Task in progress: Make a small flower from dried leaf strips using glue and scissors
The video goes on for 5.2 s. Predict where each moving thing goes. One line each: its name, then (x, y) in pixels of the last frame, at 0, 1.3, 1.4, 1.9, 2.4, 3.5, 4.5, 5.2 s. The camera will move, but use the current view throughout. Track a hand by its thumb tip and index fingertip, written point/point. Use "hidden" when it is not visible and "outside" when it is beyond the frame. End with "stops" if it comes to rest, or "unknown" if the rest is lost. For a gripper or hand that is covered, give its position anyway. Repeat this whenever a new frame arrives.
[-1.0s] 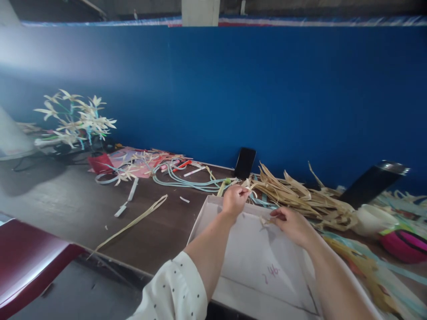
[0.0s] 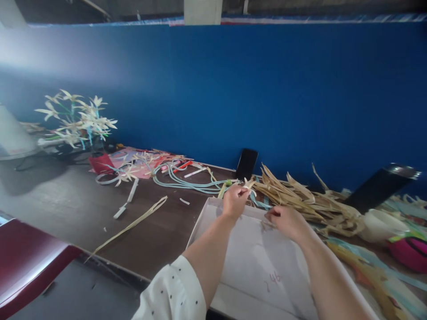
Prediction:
small dried-leaf flower: (250, 185) (249, 186) (251, 186) (249, 185) (252, 189) (255, 190) (258, 194) (258, 194)
thin dried leaf strip: (266, 219) (264, 223) (264, 222) (256, 199) (257, 201) (262, 199) stops
left hand: (249, 192)/(249, 192) (250, 192)/(249, 193) (250, 192)/(250, 193) (249, 190)/(249, 191) (256, 192)/(254, 195) (261, 196)/(257, 199) (263, 200)/(260, 201) (263, 200)/(260, 202)
right hand: (267, 216)/(267, 219) (269, 224)/(268, 226) (267, 217)/(266, 218) (262, 200)/(259, 197) (264, 205)/(262, 202) (266, 200)/(266, 200) (270, 198)/(272, 199) (269, 199)/(271, 199)

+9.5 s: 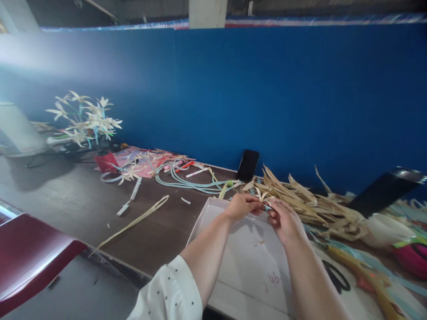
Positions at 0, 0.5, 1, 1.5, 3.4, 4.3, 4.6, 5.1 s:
yellow hot glue gun: (362, 270) (362, 270) (362, 270) (362, 270) (391, 249) (293, 219) stops
right hand: (269, 201)/(271, 202) (269, 200)/(270, 201) (265, 202)/(267, 202) (267, 200)/(268, 201) (356, 258)/(356, 249) (279, 229)/(280, 229) (278, 229)/(278, 230) (278, 229)/(278, 232)

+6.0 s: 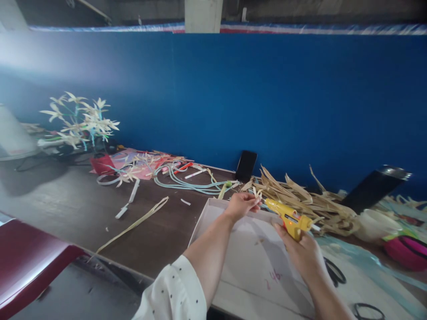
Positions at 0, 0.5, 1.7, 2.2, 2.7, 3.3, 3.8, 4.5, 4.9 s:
yellow hot glue gun: (289, 217) (289, 217) (302, 217) (324, 236) (353, 260) stops
right hand: (278, 226)/(278, 231) (278, 227)/(278, 230) (285, 225)/(288, 231) unknown

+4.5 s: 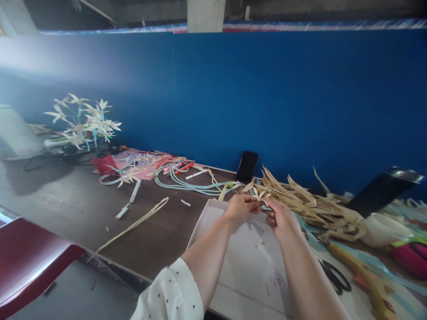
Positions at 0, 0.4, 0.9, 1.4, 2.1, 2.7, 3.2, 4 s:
left hand: (266, 203)/(262, 203) (266, 203)/(262, 203) (264, 203)/(262, 204) (264, 202)/(260, 205) (263, 202)/(260, 204) (263, 202)/(260, 204) (261, 203)/(261, 202) (256, 202)/(259, 201)

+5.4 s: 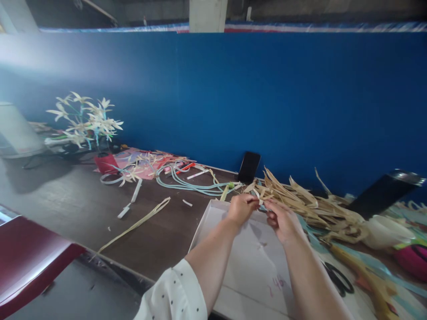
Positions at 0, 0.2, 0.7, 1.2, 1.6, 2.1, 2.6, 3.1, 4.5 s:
left hand: (257, 203)/(261, 204) (257, 202)/(260, 204) (256, 202)/(260, 205) (254, 202)/(257, 207) (254, 202)/(257, 207) (256, 201)/(259, 205) (257, 200)/(259, 199) (256, 196)/(256, 195) (261, 199)/(259, 199)
right hand: (264, 202)/(265, 200) (264, 202)/(264, 199) (264, 201)/(264, 199) (264, 202)/(264, 200) (264, 202)/(263, 200) (266, 200)/(265, 199) (277, 200)/(280, 199) (263, 200)/(263, 199) (257, 203)/(255, 202)

